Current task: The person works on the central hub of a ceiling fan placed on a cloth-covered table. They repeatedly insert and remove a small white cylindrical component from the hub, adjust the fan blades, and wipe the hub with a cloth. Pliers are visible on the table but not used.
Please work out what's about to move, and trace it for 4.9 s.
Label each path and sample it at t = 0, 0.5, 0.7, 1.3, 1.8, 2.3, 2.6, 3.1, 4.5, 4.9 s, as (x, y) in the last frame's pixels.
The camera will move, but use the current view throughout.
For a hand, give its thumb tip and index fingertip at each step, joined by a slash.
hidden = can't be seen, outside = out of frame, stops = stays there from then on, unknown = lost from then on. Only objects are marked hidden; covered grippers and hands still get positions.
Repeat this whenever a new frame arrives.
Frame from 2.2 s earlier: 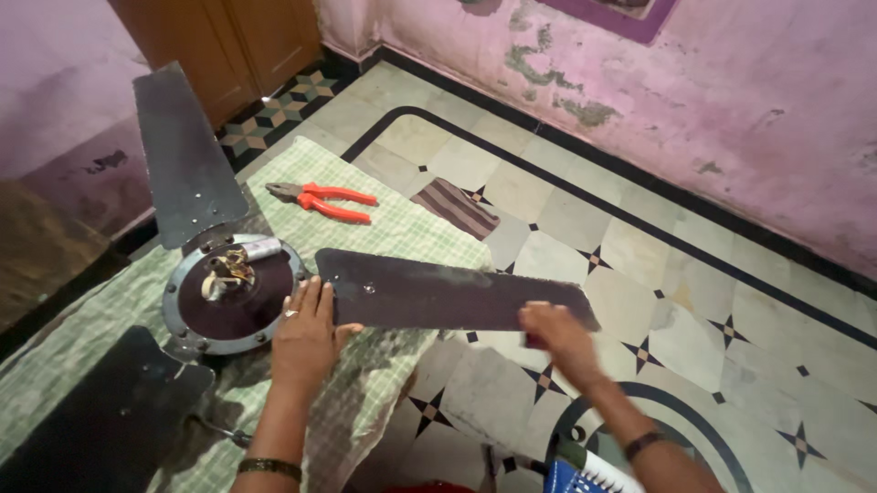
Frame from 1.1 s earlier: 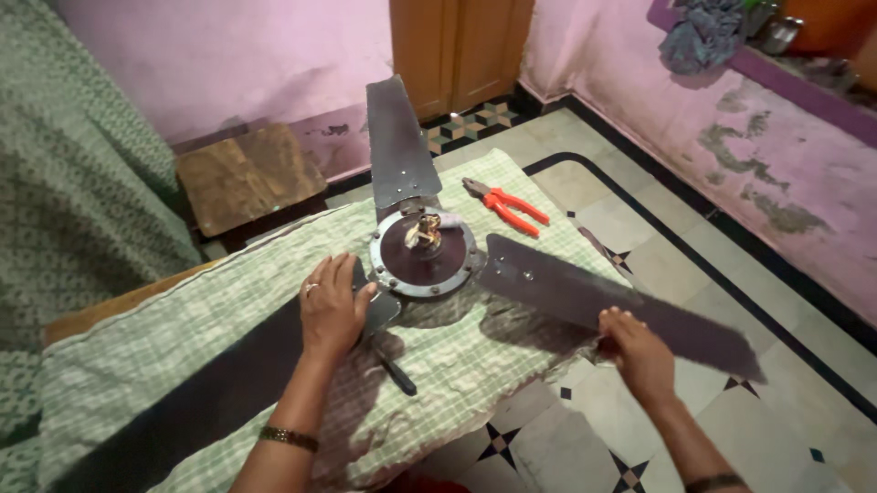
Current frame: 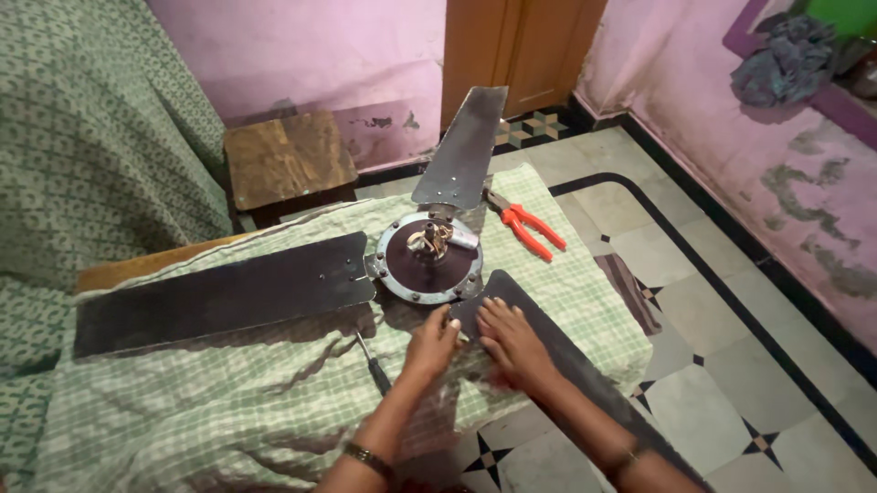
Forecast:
small red patterned rag: (515, 359) (463, 331) (448, 315) (414, 300) (405, 283) (397, 267) (422, 271) (420, 276) (443, 265) (430, 222)
left hand: (458, 323)/(448, 305) (480, 340)/(460, 323) (460, 319)/(444, 315) (385, 272)/(367, 253) (357, 282)/(339, 252) (358, 283)/(338, 253) (360, 287)/(337, 255) (359, 290)/(338, 254) (364, 299)/(335, 255) (365, 300)/(335, 256)
right hand: (486, 342)/(482, 310) (459, 283)/(464, 270) (464, 321)/(453, 301) (421, 295)/(421, 285) (377, 246)/(381, 239) (416, 291)/(391, 281) (436, 281)/(423, 268) (369, 277)/(364, 269) (454, 276)/(450, 257) (431, 216)/(431, 211)

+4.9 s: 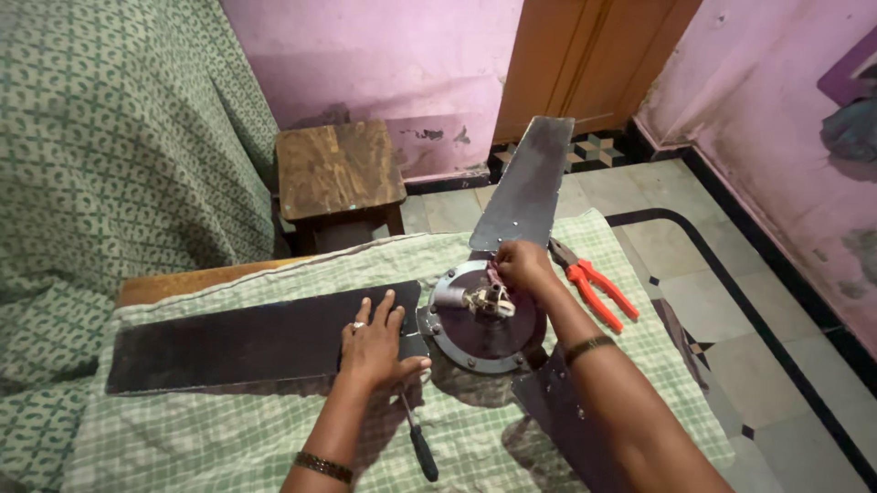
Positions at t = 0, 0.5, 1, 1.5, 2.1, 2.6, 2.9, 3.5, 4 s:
small red patterned rag: (496, 273) (449, 272) (513, 284) (442, 340) (515, 358) (525, 343) (521, 318) (502, 327) (500, 315)
white cylindrical capacitor: (449, 297) (465, 275) (507, 291) (507, 291) (507, 291) (507, 291) hidden hidden hidden
left hand: (426, 365)/(396, 306) (428, 364)/(398, 306) (430, 366)/(399, 308) (431, 364)/(399, 304) (459, 346)/(439, 300) (522, 353)/(517, 340) (502, 327)/(505, 280) (492, 313)/(501, 278) (494, 311)/(498, 281)
right hand: (499, 266)/(499, 260) (468, 272)/(455, 264) (525, 314)/(520, 292) (448, 344)/(444, 324) (531, 355)/(512, 334) (532, 345)/(527, 324) (532, 311)/(533, 292) (501, 340)/(502, 313) (506, 311)/(504, 293)

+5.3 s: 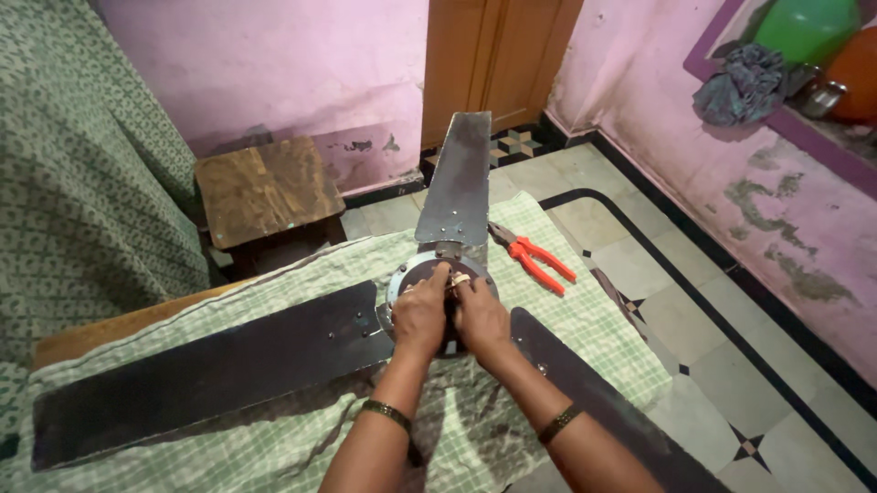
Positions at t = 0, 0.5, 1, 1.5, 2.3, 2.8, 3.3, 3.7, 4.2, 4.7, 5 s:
small red patterned rag: hidden (477, 295) hidden hidden (462, 292) (467, 291) (473, 310) (450, 295) (468, 315) (462, 304) (454, 305)
left hand: (437, 286)/(442, 266) (435, 287)/(443, 269) (449, 286)/(444, 266) (431, 289)/(431, 280) (446, 294)/(437, 278) (438, 302)/(440, 276) (442, 307)/(436, 278) (438, 306)/(434, 284) (448, 301)/(439, 285) (445, 301)/(447, 262) (440, 283)/(443, 262)
right hand: (462, 298)/(460, 286) (492, 278)/(494, 264) (457, 308)/(454, 286) (449, 303)/(437, 280) (464, 304)/(460, 285) (459, 291)/(470, 281) (471, 301)/(472, 286) (451, 301)/(455, 288) (480, 302)/(481, 296) (468, 296)/(469, 287) (458, 301)/(462, 293)

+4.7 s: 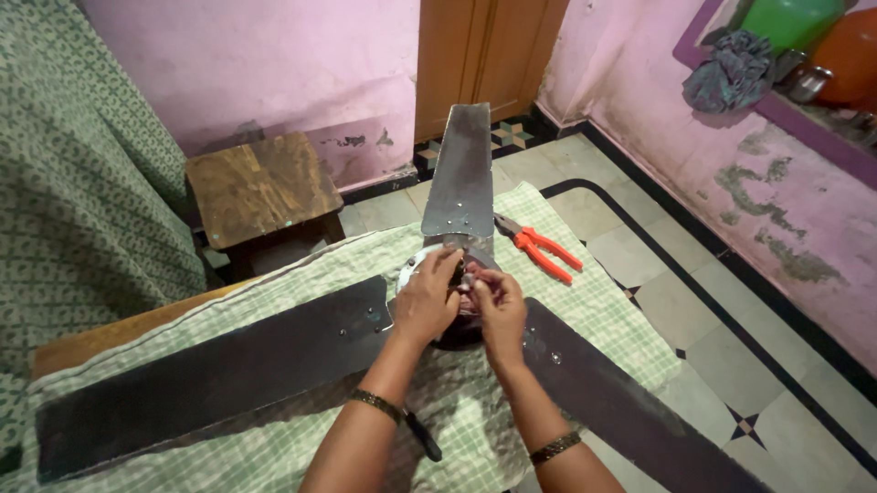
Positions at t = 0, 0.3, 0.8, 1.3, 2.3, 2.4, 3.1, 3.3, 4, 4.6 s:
small red patterned rag: (471, 293) (463, 295) (458, 302) (491, 302) (498, 284) (499, 287) (490, 276) (504, 276) (508, 260) (484, 247)
left hand: (456, 291)/(457, 251) (449, 273)/(451, 252) (455, 276)/(453, 257) (453, 278)/(452, 255) (452, 257)/(449, 249) (484, 275)/(483, 268) (485, 270)/(479, 270) (496, 281)/(488, 281) (450, 266)/(447, 245) (469, 283)/(449, 245)
right hand: (478, 285)/(478, 276) (466, 291)/(470, 282) (467, 288)/(467, 262) (499, 283)/(492, 272) (513, 267)/(502, 274) (515, 265)/(505, 275) (498, 284)/(496, 255) (500, 283)/(503, 264) (504, 268)/(501, 246) (485, 257)/(473, 242)

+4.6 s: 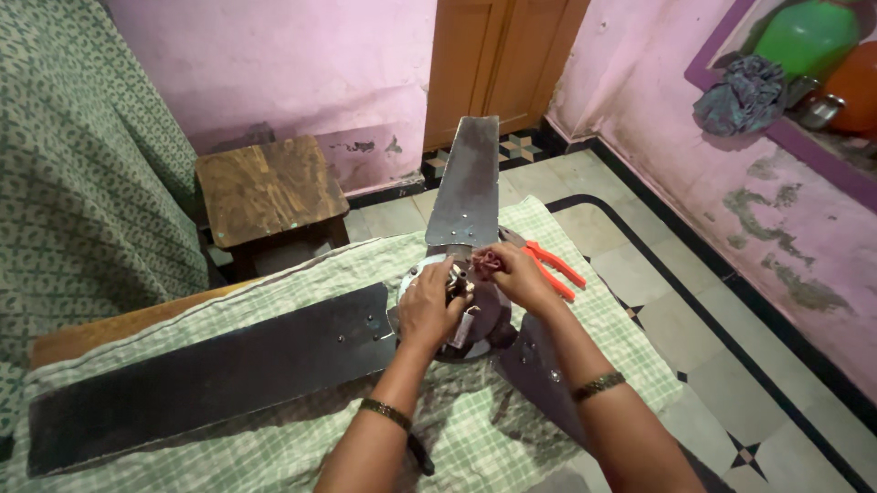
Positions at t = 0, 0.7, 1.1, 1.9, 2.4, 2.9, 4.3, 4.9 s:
small red patterned rag: (485, 263) (469, 268) (484, 271) (477, 285) (482, 279) (479, 282) (471, 278) hidden
right hand: (486, 273)/(475, 257) (474, 281)/(466, 260) (493, 279)/(474, 269) (493, 294)/(471, 281) (487, 282)/(473, 265) (485, 283)/(475, 266) (464, 257)/(462, 267) (478, 312)/(467, 298)

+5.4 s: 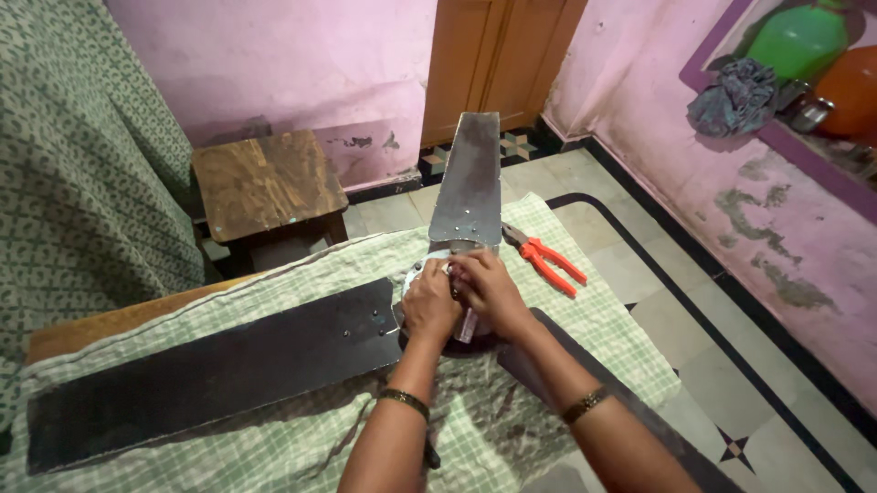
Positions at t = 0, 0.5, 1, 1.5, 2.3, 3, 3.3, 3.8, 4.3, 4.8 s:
dark three-blade ceiling fan: (456, 300) (457, 301) (461, 299) (471, 296) (474, 303) stops
white cylindrical capacitor: (467, 326) (468, 324) (465, 325) (474, 321) (479, 312) (484, 291) (486, 281) (491, 263) (482, 261) (484, 260)
left hand: (451, 287)/(448, 269) (464, 296)/(454, 261) (470, 293)/(457, 257) (477, 285)/(459, 257) (459, 278)/(445, 277) (464, 291)/(454, 285) (470, 303)/(463, 293) (483, 299)/(458, 276) (474, 305)/(460, 266) (483, 302)/(462, 268)
right hand: (466, 278)/(463, 255) (471, 256)/(471, 258) (471, 273)/(462, 270) (485, 286)/(478, 289) (490, 281)/(489, 279) (500, 294)/(498, 285) (481, 298)/(479, 293) (491, 293)/(490, 282) (487, 292)/(479, 283) (498, 266)/(496, 262)

